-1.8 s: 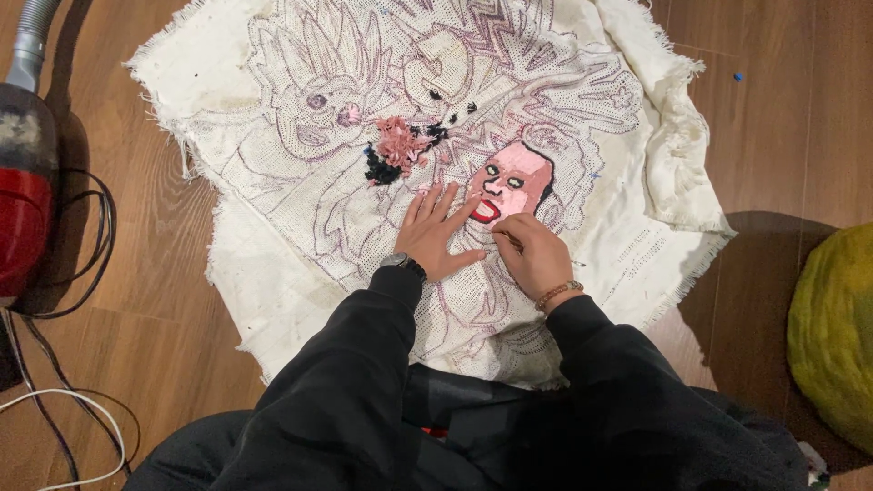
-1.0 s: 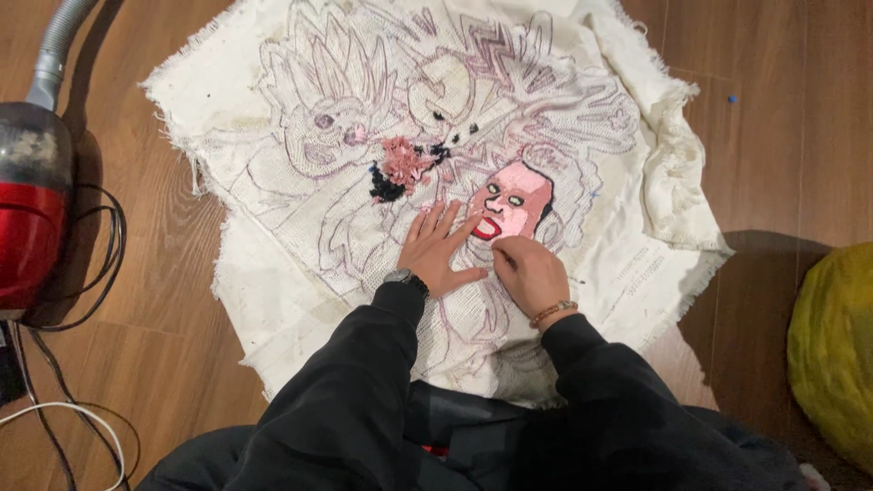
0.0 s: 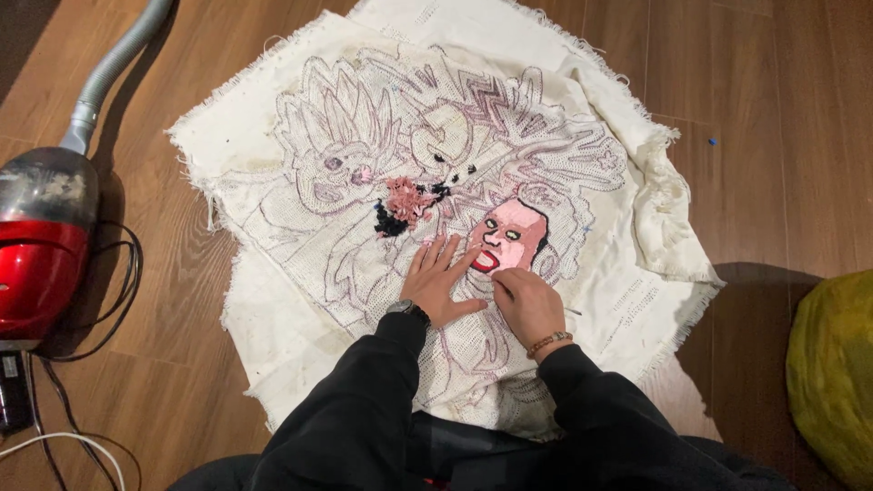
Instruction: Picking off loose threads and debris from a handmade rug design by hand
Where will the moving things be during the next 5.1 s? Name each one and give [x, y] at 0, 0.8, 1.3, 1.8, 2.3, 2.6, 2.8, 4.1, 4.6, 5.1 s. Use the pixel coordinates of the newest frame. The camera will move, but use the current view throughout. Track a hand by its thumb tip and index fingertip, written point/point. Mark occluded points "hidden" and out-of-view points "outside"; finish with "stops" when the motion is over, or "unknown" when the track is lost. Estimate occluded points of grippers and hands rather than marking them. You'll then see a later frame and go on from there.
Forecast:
thin wooden-handled pick tool: [509, 291] [506, 286] [504, 284] [504, 284] [505, 285] [505, 283] [505, 282] [504, 280] [504, 279] [512, 273]

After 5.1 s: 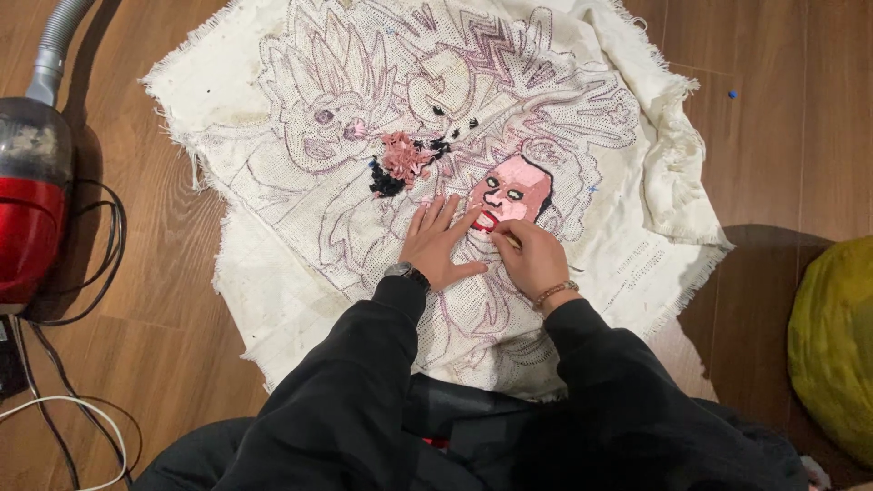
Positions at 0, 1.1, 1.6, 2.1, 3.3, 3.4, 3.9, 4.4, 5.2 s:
left hand: [487, 268]/[479, 207] [465, 235]/[463, 232] [481, 246]/[471, 224] [482, 247]/[474, 225] [468, 237]/[465, 235] [466, 240]/[465, 234] [476, 246]/[467, 232] [478, 249]/[466, 230] [481, 252]/[474, 227]

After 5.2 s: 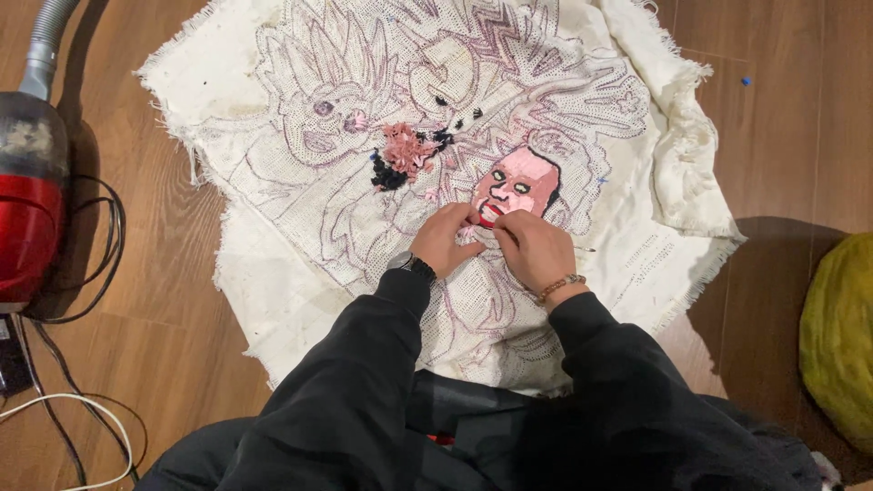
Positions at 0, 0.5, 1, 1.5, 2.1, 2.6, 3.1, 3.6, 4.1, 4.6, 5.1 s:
thin wooden-handled pick tool: [510, 236] [506, 237] [506, 235] [512, 233] [511, 233] [526, 227] [525, 237] [517, 242] [517, 243] stops
small tuft of pink yarn: hidden hidden [465, 232] [461, 230] [459, 231] [437, 197] [412, 159] hidden hidden hidden hidden
left hand: [482, 247]/[475, 222] [478, 245]/[476, 223] [478, 239]/[473, 226] [468, 233]/[467, 226] [468, 229]/[467, 228] [455, 239]/[451, 239] [409, 176]/[406, 166] [497, 251]/[486, 196] unknown
right hand: [499, 233]/[497, 228] [493, 234]/[493, 233] [492, 232]/[491, 230] [499, 231]/[496, 226] [497, 232]/[496, 228] [508, 226]/[508, 222] [509, 235]/[509, 231] [507, 241]/[509, 239] [508, 241]/[509, 240] [504, 242]/[506, 240] [500, 238]/[502, 236]

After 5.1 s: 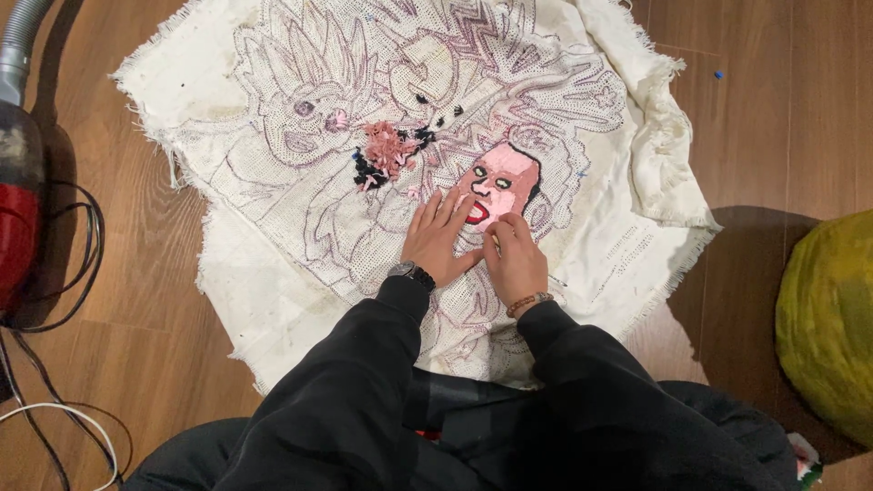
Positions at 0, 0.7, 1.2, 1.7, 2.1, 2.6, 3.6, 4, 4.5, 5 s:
thin wooden-handled pick tool: [496, 241] [496, 236] [497, 237] [494, 239] [496, 236] [502, 237] [507, 235] [520, 223] stops
left hand: [487, 252]/[472, 195] [487, 255]/[472, 195] [489, 256]/[471, 195] [484, 257]/[472, 195] [487, 257]/[472, 196] [484, 247]/[473, 194] [468, 231]/[474, 222] [473, 228]/[474, 227] [473, 226]/[471, 227] [468, 233]/[469, 220]
right hand: [487, 238]/[489, 236] [486, 232]/[490, 232] [487, 234]/[491, 234] [482, 235]/[486, 232] [483, 230]/[488, 229] [483, 233]/[488, 229] [488, 241]/[487, 234] [504, 228]/[503, 222] stops

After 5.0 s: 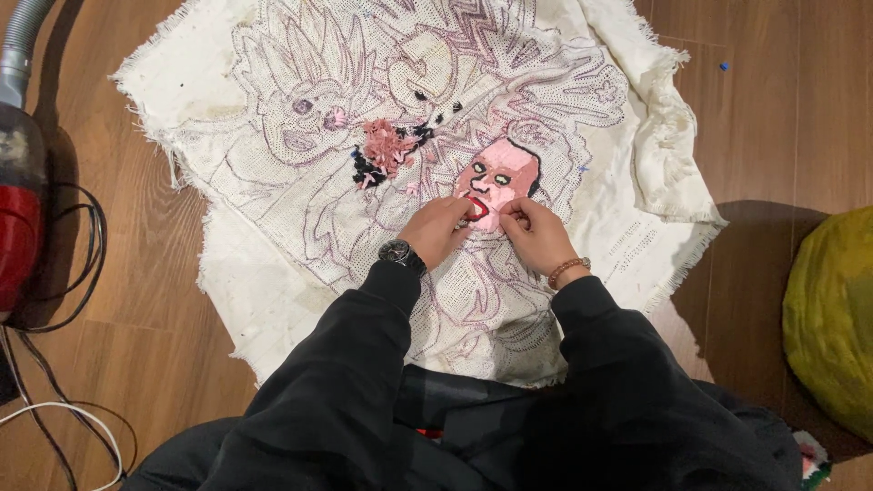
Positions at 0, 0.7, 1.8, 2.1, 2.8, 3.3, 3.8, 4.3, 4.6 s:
thin wooden-handled pick tool: [521, 221] [520, 221] [510, 233] [507, 235] [507, 237] [505, 237] stops
left hand: [468, 231]/[468, 219] [467, 232]/[470, 219] [413, 180]/[413, 158] [467, 228]/[472, 220] [461, 228]/[463, 220] [442, 198]/[438, 168] [484, 244]/[477, 193] [488, 247]/[478, 193] [490, 248]/[477, 193]
right hand: [502, 222]/[502, 220] [503, 222]/[502, 219] [492, 230]/[495, 227] [490, 234]/[495, 230] stops

